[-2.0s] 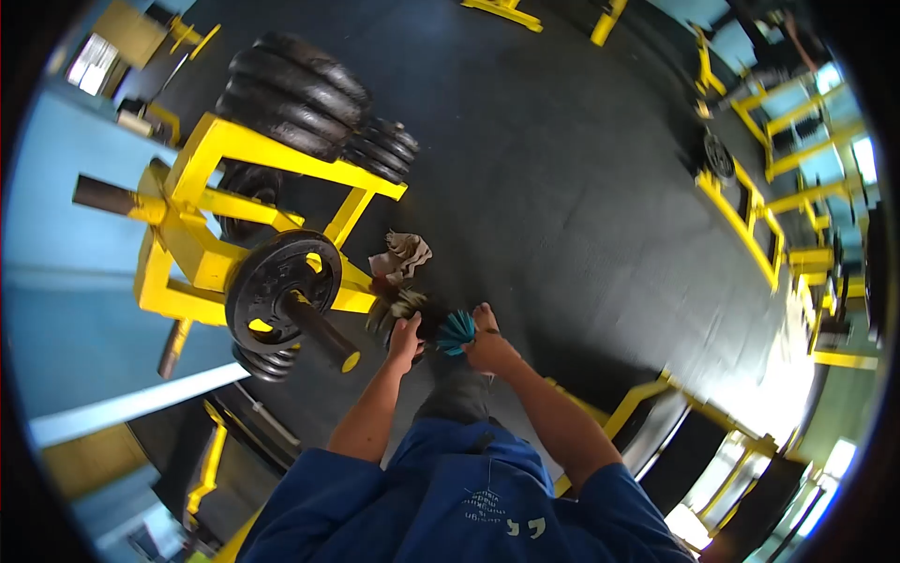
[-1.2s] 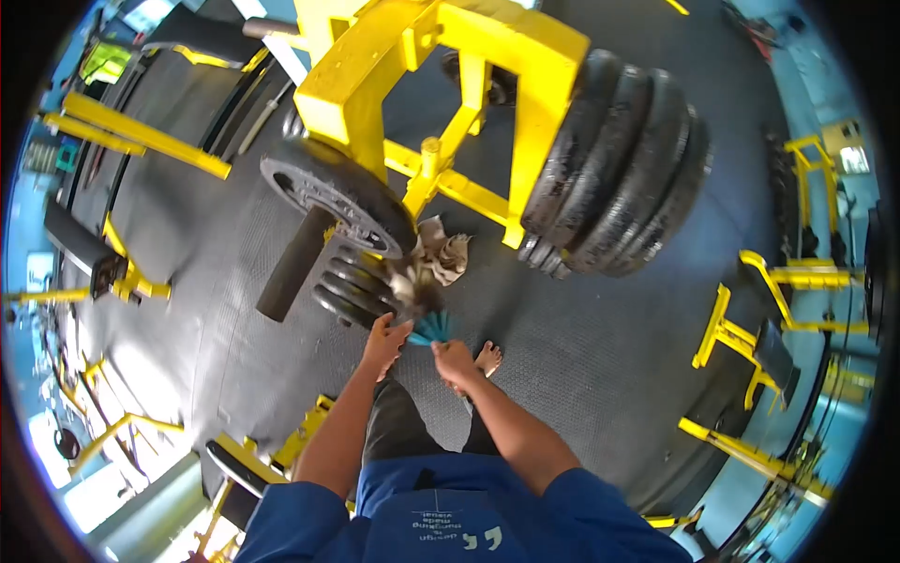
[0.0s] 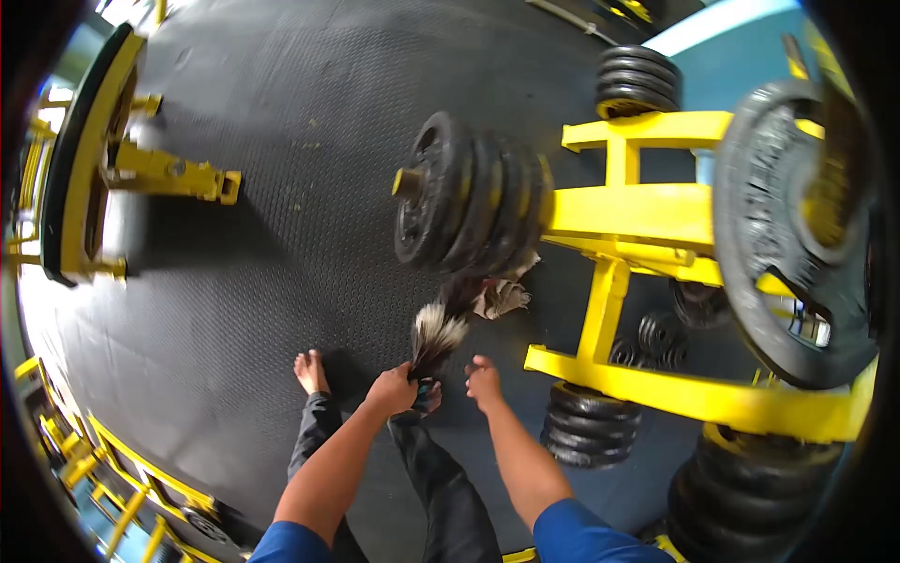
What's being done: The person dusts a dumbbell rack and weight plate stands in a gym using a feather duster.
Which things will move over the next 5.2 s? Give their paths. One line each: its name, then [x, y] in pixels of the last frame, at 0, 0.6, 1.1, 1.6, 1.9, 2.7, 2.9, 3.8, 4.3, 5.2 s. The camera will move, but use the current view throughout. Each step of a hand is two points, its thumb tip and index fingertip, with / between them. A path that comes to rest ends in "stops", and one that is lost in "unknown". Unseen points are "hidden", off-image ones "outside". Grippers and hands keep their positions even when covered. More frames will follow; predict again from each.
feather duster with teal collar: [439, 331] [415, 358] [528, 523] hidden hidden hidden hidden [578, 559] [614, 489] [645, 481]
gray-brown cloth rag: [502, 293] [481, 296] outside hidden [868, 333] hidden hidden hidden hidden hidden
left hand: [416, 381]/[410, 365] [398, 404]/[395, 396] outside/[434, 551] unknown
right hand: [469, 367]/[473, 357] [487, 326]/[494, 327] unknown

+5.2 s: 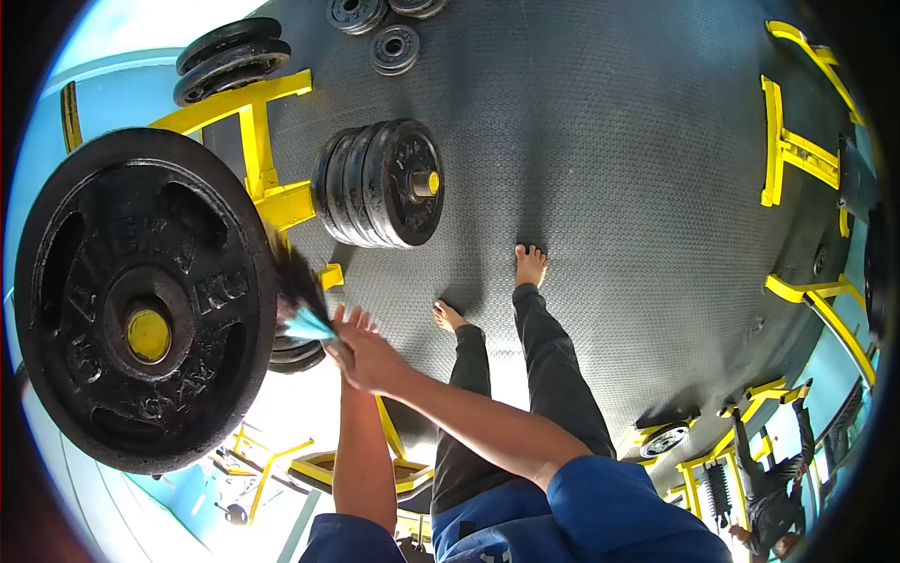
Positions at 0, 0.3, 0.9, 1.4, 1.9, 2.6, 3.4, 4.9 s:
feather duster with teal collar: [297, 286] [451, 176] [412, 213] [430, 217] [441, 249] [410, 123] [391, 94] [248, 134]
left hand: [316, 322]/[336, 303] [342, 311]/[347, 305] [375, 256]/[364, 250] [377, 264]/[359, 251] [410, 238]/[361, 211] [392, 206]/[344, 191] [361, 145]/[311, 168] [368, 137]/[318, 166]
right hand: [335, 345]/[337, 322] [470, 293]/[475, 285] [410, 321]/[421, 319] [435, 321]/[444, 315] [433, 334]/[440, 334] [482, 166]/[491, 158] [443, 66]/[449, 68] [295, 95]/[296, 99]

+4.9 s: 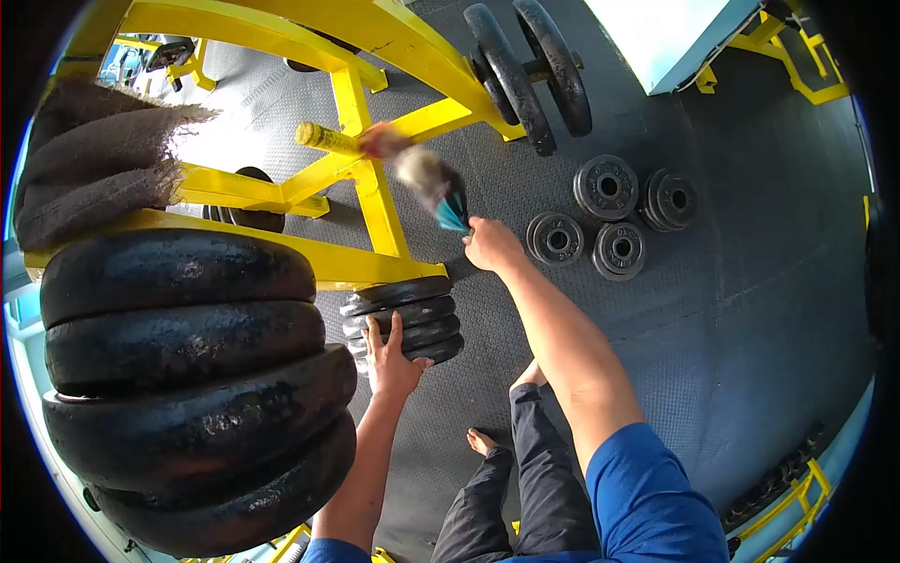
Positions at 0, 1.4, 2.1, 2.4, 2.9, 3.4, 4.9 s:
feather duster with teal collar: [423, 173] [551, 186] [571, 153] [606, 108] [593, 35] [603, 109] [372, 59]
left hand: [429, 364]/[395, 313] [500, 262]/[473, 254] [533, 201]/[512, 199] [553, 184]/[528, 184] [572, 143]/[543, 137] [559, 118]/[540, 109] [447, 203]/[435, 186]
right hand: [472, 242]/[471, 230] [530, 258]/[533, 268] [579, 179]/[581, 183] [628, 174]/[628, 179] [647, 106]/[644, 109] [663, 222]/[662, 221] [500, 190]/[498, 176]

